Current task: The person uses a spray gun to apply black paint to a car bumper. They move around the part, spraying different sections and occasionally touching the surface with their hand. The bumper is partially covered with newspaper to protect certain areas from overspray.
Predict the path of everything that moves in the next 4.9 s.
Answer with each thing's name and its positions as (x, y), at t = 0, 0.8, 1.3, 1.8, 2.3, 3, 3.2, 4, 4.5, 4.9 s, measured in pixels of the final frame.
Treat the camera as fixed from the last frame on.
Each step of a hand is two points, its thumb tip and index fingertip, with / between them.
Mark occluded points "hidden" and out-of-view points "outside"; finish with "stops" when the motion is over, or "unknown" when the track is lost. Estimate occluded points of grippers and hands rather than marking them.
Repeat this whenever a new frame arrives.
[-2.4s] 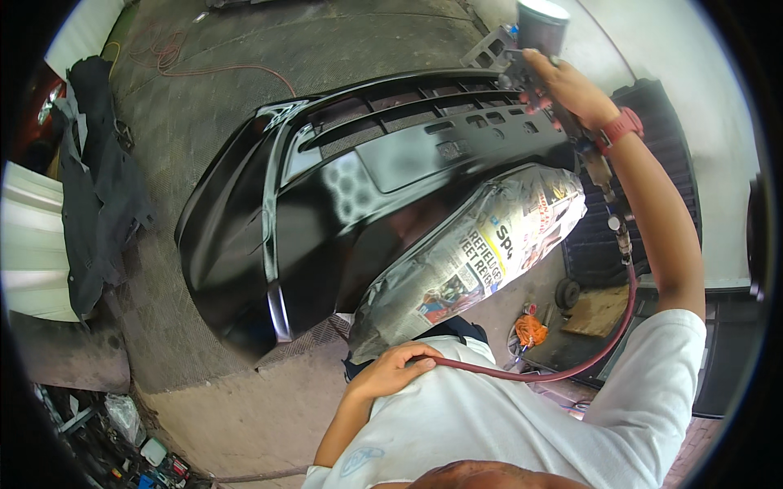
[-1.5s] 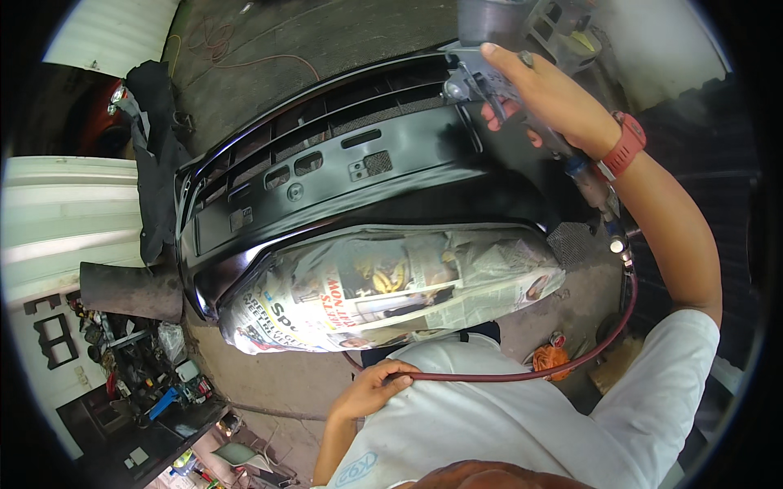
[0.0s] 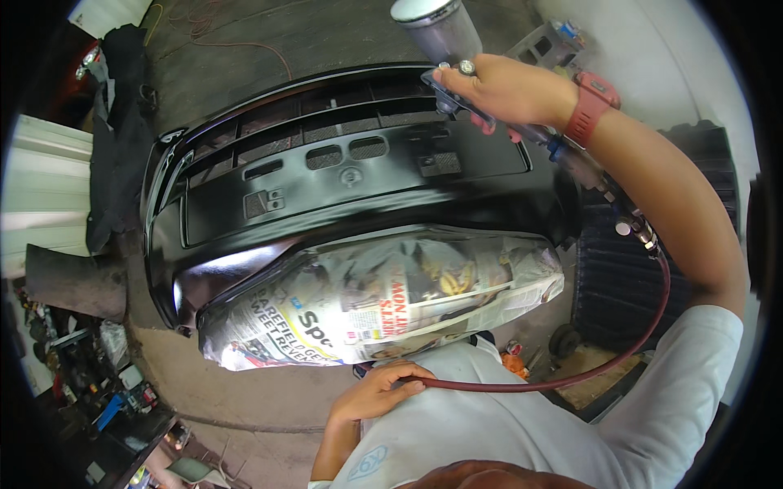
metal spray gun with paint cup: (455, 83) (466, 74) (455, 83) (440, 81) (439, 73) (325, 91) (327, 89) (334, 89) (262, 97) (223, 125)
round white paint cup lid: (423, 7) outside (452, 1) (431, 2) outside (287, 11) (290, 9) (297, 7) (217, 18) (174, 57)
red air hose: (563, 383) (523, 430) (548, 367) (571, 331) (580, 318) (563, 319) (562, 322) (558, 333) (544, 339) (524, 347)
left hand: (424, 388)/(432, 380) (377, 394)/(388, 388) (422, 394)/(428, 386) (470, 391)/(471, 383) (475, 386)/(475, 378) (455, 405)/(456, 396) (451, 405)/(452, 396) (438, 407)/(440, 399) (416, 411)/(422, 402) (392, 419)/(399, 409)
right hand: (433, 72)/(477, 109) (443, 60)/(481, 103) (448, 67)/(454, 109) (437, 74)/(438, 106) (441, 63)/(441, 107) (307, 88)/(345, 120) (308, 84)/(344, 116) (312, 85)/(354, 116) (239, 97)/(286, 120) (198, 132)/(256, 145)

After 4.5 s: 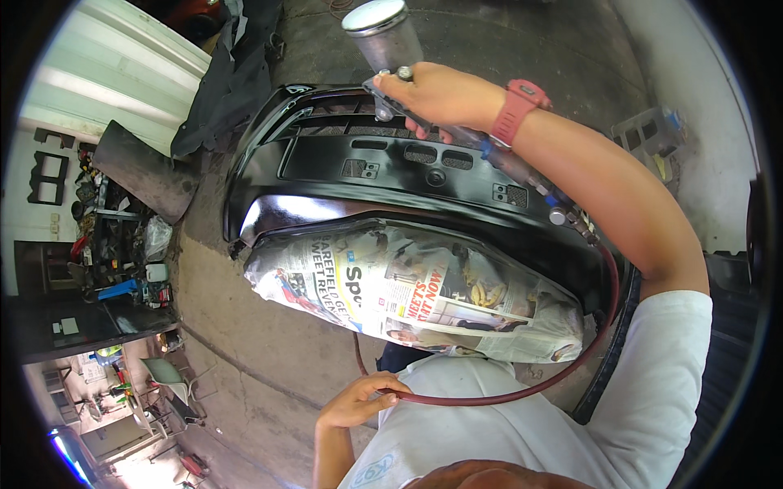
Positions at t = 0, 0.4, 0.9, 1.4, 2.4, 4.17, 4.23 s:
metal spray gun with paint cup: (391, 88) (354, 97) (331, 86) (275, 92) (512, 113) (597, 134) (596, 130)
round white paint cup lid: (373, 15) (331, 30) (300, 21) (244, 51) (513, 25) (620, 81) (617, 78)
red air hose: (538, 389) (518, 386) (501, 394) (460, 387) (489, 442) (568, 403) (570, 401)
left hand: (400, 399)/(409, 395) (376, 395)/(386, 391) (362, 390)/(372, 387) (339, 382)/(350, 380) (372, 376)/(384, 374) (468, 416)/(472, 410) (470, 415)/(474, 409)
right hand: (375, 82)/(404, 113) (334, 93)/(373, 122) (306, 87)/(351, 110) (256, 105)/(297, 119) (495, 95)/(515, 131) (602, 119)/(586, 144) (600, 118)/(587, 143)

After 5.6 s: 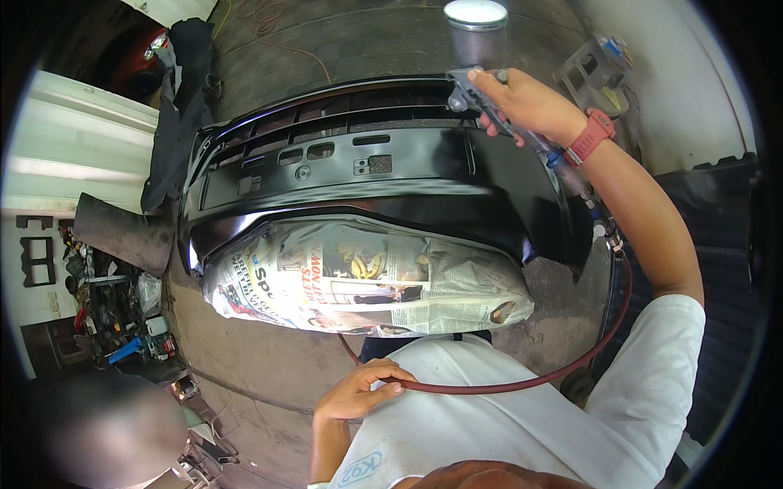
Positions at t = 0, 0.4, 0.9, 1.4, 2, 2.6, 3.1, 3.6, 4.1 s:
metal spray gun with paint cup: (478, 88) (492, 91) (569, 111) (237, 164) (151, 288) (152, 322) (166, 328) (163, 338) (195, 354)
round white paint cup lid: (476, 12) (497, 13) (578, 35) (317, 87) (96, 276) (157, 312) (172, 322) (173, 348) (214, 380)
red air hose: (544, 379) (546, 386) (548, 405) (453, 377) (274, 395) (168, 382) (190, 325) (157, 361) (225, 364)
left hand: (404, 389)/(413, 382) (407, 389)/(416, 381) (413, 384)/(423, 374) (339, 375)/(347, 370) (231, 397)/(232, 392) (162, 350)/(153, 336) (168, 333)/(171, 330) (159, 346)/(168, 329) (211, 371)/(216, 370)
right hand: (465, 73)/(473, 104) (487, 70)/(486, 103) (560, 92)/(563, 120) (160, 144)/(231, 121) (122, 285)/(146, 267) (144, 331)/(155, 310) (151, 357)/(157, 350) (153, 351)/(163, 335) (190, 361)/(192, 338)

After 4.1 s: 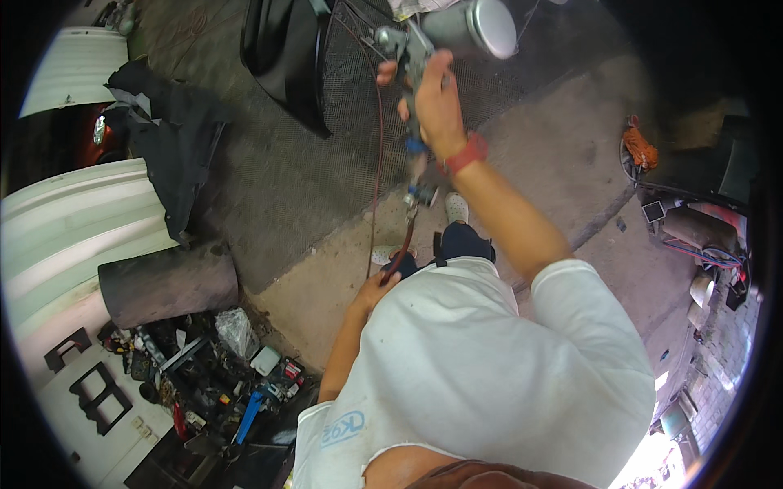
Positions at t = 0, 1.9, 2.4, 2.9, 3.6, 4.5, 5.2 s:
metal spray gun with paint cup: (416, 61) (401, 40) (630, 50) outside outside outside (565, 60)
round white paint cup lid: (494, 27) (429, 21) (661, 76) hidden hidden outside (581, 38)
red air hose: (401, 252) (444, 211) (486, 165) (536, 102) (570, 68) (576, 68) (513, 23)
left hand: (390, 278)/(391, 281) (413, 241)/(410, 240) (425, 175)/(420, 178) (496, 101)/(487, 108) (536, 64)/(531, 68) (572, 87)/(569, 90) (586, 84)/(550, 66)
right hand: (425, 51)/(391, 52) (398, 54)/(395, 34) (631, 54)/(632, 48) outside outside outside (583, 79)/(553, 42)

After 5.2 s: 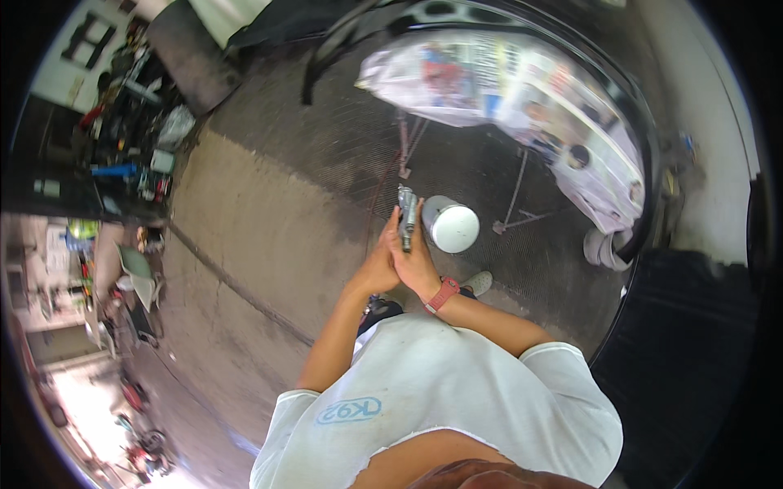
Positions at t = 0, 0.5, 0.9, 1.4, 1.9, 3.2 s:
metal spray gun with paint cup: (410, 218) (247, 225) (227, 183) (230, 103) (240, 50) outside
round white paint cup lid: (455, 229) (235, 208) (228, 156) (231, 76) (242, 7) hidden
red air hose: (403, 153) (268, 272) (249, 215) hidden hidden outside
left hand: (409, 254)/(394, 207) (251, 231)/(247, 222) (232, 184)/(228, 178) (230, 107)/(229, 106) (236, 52)/(238, 53) outside
right hand: (386, 233)/(424, 201) (249, 234)/(231, 204) (234, 167)/(222, 154) (234, 85)/(226, 75) (242, 14)/(243, 0) outside

